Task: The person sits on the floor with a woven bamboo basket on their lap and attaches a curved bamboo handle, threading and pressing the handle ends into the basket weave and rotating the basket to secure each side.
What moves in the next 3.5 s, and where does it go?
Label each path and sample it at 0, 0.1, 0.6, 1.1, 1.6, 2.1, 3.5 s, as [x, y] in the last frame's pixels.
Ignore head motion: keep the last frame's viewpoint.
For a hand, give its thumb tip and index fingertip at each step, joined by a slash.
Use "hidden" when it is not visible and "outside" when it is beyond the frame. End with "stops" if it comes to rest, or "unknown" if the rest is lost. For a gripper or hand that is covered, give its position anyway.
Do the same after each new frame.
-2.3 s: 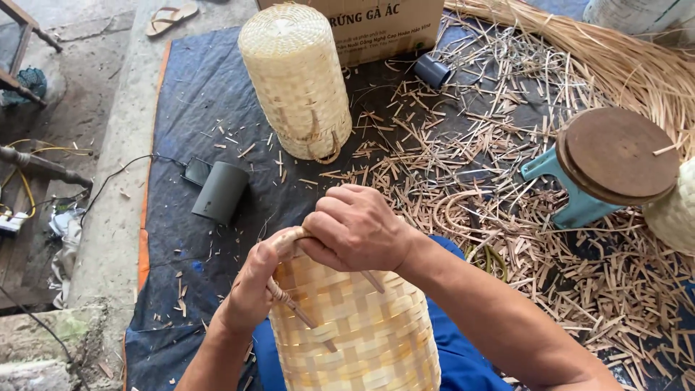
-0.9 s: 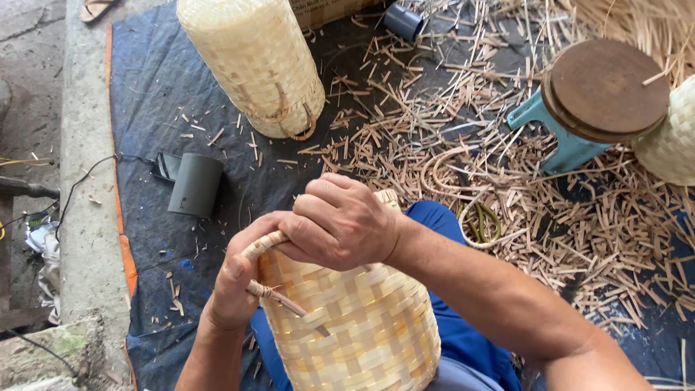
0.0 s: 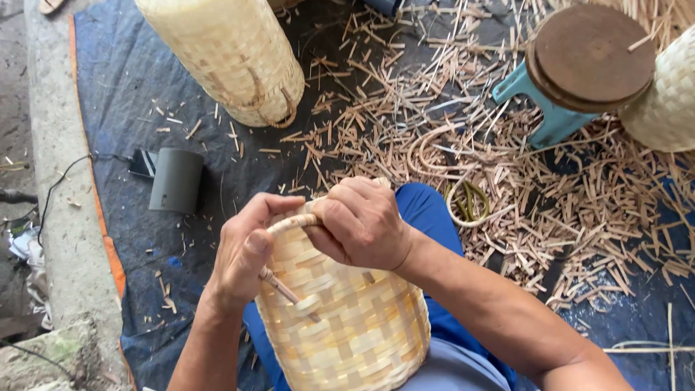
woven bamboo basket: [342, 304] [343, 304] [343, 302] [374, 254] [361, 280] [358, 276] [352, 279]
curved bamboo handle: [295, 222] [302, 227] [308, 200] [271, 291] [266, 337] stops
left hand: [258, 238]/[296, 205] [267, 236]/[298, 206] [286, 205]/[295, 207] [254, 295]/[261, 267] [279, 302]/[277, 289] [287, 292]/[286, 284] [324, 364]/[238, 306]
right hand: [301, 230]/[318, 219] [305, 226]/[321, 216] [321, 210]/[334, 202] [355, 189]/[344, 160] [335, 238]/[323, 200] [337, 238]/[321, 199] [330, 222]/[318, 201]

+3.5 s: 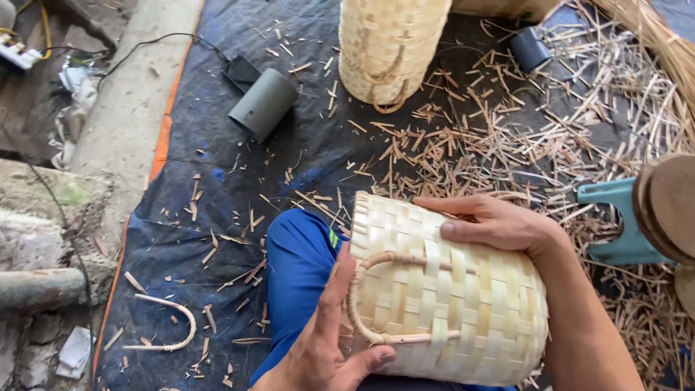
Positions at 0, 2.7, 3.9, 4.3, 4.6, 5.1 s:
woven bamboo basket: [445, 291] [272, 242] [409, 268] [410, 263] [411, 261] [408, 254]
left hand: [389, 353]/[347, 260] [209, 254]/[218, 240] [363, 248]/[366, 223] [375, 270]/[384, 241] [378, 271]/[390, 245] [365, 243]/[375, 225]
right hand: [441, 230]/[420, 204] [473, 253]/[475, 251] [427, 275]/[456, 213] [400, 291]/[462, 212] [406, 287]/[463, 215] [401, 259]/[458, 199]

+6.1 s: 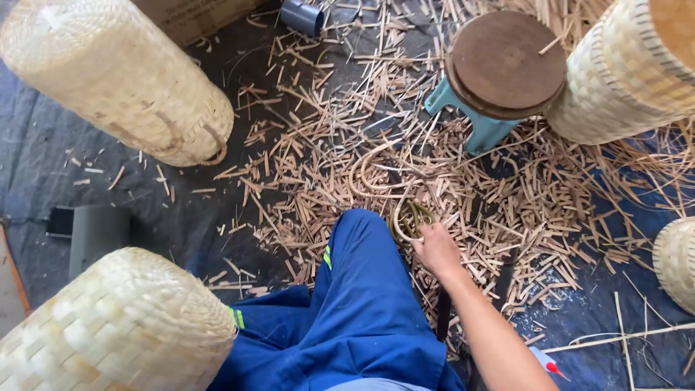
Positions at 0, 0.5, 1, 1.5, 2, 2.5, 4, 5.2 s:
woven bamboo basket: [199, 321] [175, 325] [279, 317] [294, 308] [291, 284] [237, 381] [280, 338] [287, 329]
curved bamboo handle: [404, 234] [453, 198] [364, 222] [380, 234] [384, 192] [397, 171] [253, 223] [311, 163]
right hand: [412, 242]/[420, 230] [447, 224]/[453, 218] [372, 267]/[356, 214] [375, 280]/[361, 209] [397, 233]/[387, 182] [403, 162]/[376, 154] [246, 230]/[239, 224] [303, 168]/[294, 172]

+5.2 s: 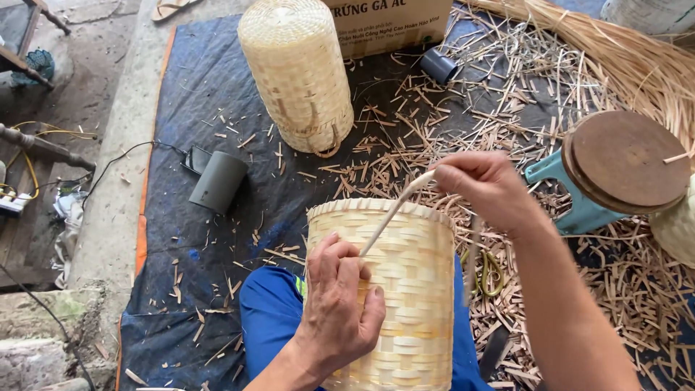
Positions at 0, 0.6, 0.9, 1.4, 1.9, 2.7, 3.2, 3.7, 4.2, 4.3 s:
woven bamboo basket: [382, 295] [384, 299] [381, 300] [376, 304] [377, 307] [355, 304] [346, 312] stops
curved bamboo handle: [447, 174] [438, 191] [428, 202] [417, 196] [417, 199] [347, 203] [335, 218] [334, 212] [317, 208] [315, 208]
left hand: [375, 294]/[366, 271] [385, 300]/[373, 274] [391, 327]/[364, 292] [392, 341]/[361, 308] [393, 342]/[363, 314] [318, 219]/[325, 208] [313, 216]/[320, 209] [307, 209]/[320, 210] [287, 206]/[323, 209] [285, 208]/[323, 211]
right hand: [438, 175]/[426, 177] [415, 195]/[413, 192] [409, 209]/[403, 204] [397, 201]/[394, 203] [394, 205]/[390, 206] [392, 209]/[371, 195] [362, 274]/[347, 208] [379, 265]/[347, 209] [332, 221]/[346, 226] [329, 220]/[340, 221]

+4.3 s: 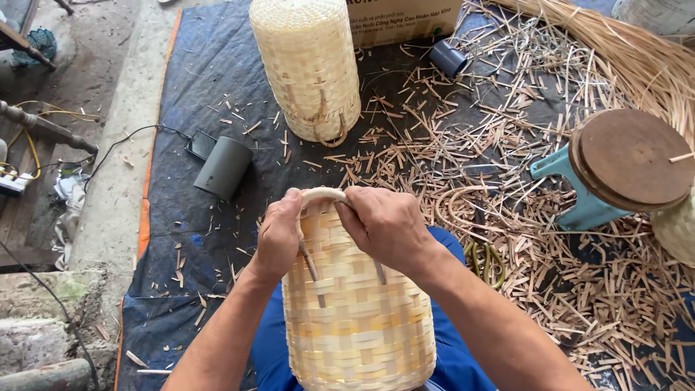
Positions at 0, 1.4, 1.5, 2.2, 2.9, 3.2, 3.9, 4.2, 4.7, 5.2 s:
woven bamboo basket: [356, 295] [358, 293] [359, 297] [365, 290] [363, 288] [365, 284] [365, 285] [374, 284] [371, 296] [369, 299]
curved bamboo handle: [326, 194] [350, 198] [345, 194] [335, 188] [322, 153] [361, 120] [346, 176] [384, 168] [397, 185] [407, 179]
left hand: [296, 194]/[333, 198] [321, 199]/[350, 196] [315, 192]/[349, 199] [384, 309]/[371, 277] [392, 306]/[373, 274] [393, 305]/[379, 272] [392, 304]/[377, 270] [319, 234]/[304, 197] [351, 256]/[346, 199] [366, 248]/[336, 212]
right hand: [340, 206]/[352, 207] [360, 206]/[368, 203] [357, 198]/[370, 197] [345, 194]/[361, 198] [346, 175]/[361, 179] [383, 152]/[384, 168] [370, 197]/[375, 198] [408, 196]/[402, 195] [396, 192]/[393, 180] [402, 180]/[402, 181]

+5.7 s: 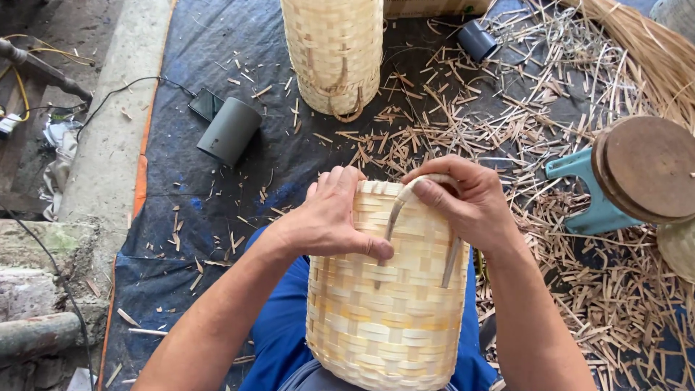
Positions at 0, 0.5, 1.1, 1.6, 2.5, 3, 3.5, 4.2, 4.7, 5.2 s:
woven bamboo basket: [388, 288] [387, 283] [388, 280] [388, 281] [374, 272] [372, 271] [374, 264] [379, 270] [377, 273] [406, 225]
curved bamboo handle: [432, 180] [422, 177] [423, 173] [419, 176] [370, 173] [367, 166] [363, 167] [365, 175] [366, 178] [314, 230]
left hand: [388, 259]/[361, 184] [382, 255]/[362, 171] [381, 320]/[364, 286] [386, 316]/[366, 281] [350, 170]/[361, 166] [362, 196]/[356, 165] [391, 303]/[386, 272] [395, 310]/[386, 279] [375, 252]/[352, 216] [328, 230]/[318, 205]
right hand: [422, 182]/[417, 175] [398, 186]/[398, 179] [400, 180]/[402, 176] [393, 183]/[394, 180] [386, 183]/[409, 187] [382, 179]/[391, 191] [379, 180]/[388, 193] [376, 186]/[390, 203] [380, 196]/[396, 210] [464, 196]/[453, 173]

